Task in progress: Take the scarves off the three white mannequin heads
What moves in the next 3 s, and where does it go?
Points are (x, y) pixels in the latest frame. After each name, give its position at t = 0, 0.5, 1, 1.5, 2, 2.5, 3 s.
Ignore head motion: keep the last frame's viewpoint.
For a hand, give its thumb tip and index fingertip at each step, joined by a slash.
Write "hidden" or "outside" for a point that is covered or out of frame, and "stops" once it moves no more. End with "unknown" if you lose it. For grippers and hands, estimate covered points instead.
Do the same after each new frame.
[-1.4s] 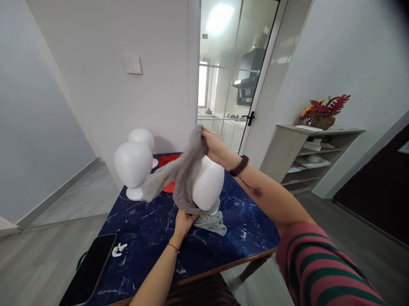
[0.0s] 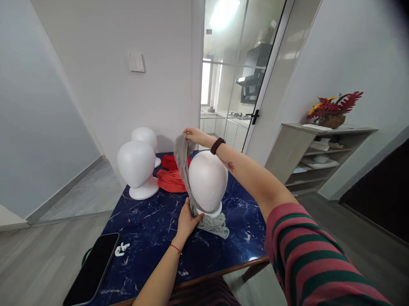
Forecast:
gray scarf: (186, 174) (252, 218) (226, 208) (240, 193) (198, 199) (197, 205) (191, 207)
white mannequin head: (208, 181) (207, 180) (207, 180) (157, 177) (143, 200) (140, 199) (142, 197)
left hand: (202, 214)/(190, 197) (203, 213)/(189, 196) (212, 206)/(199, 189) (180, 209)/(172, 196) (151, 227)/(147, 216) (152, 223)/(144, 212) (146, 231)/(133, 223)
right hand: (186, 137)/(182, 136) (250, 171)/(246, 169) (230, 204)/(230, 190) (246, 186)/(245, 183) (194, 210)/(196, 199) (198, 212)/(199, 205) (191, 212)/(187, 201)

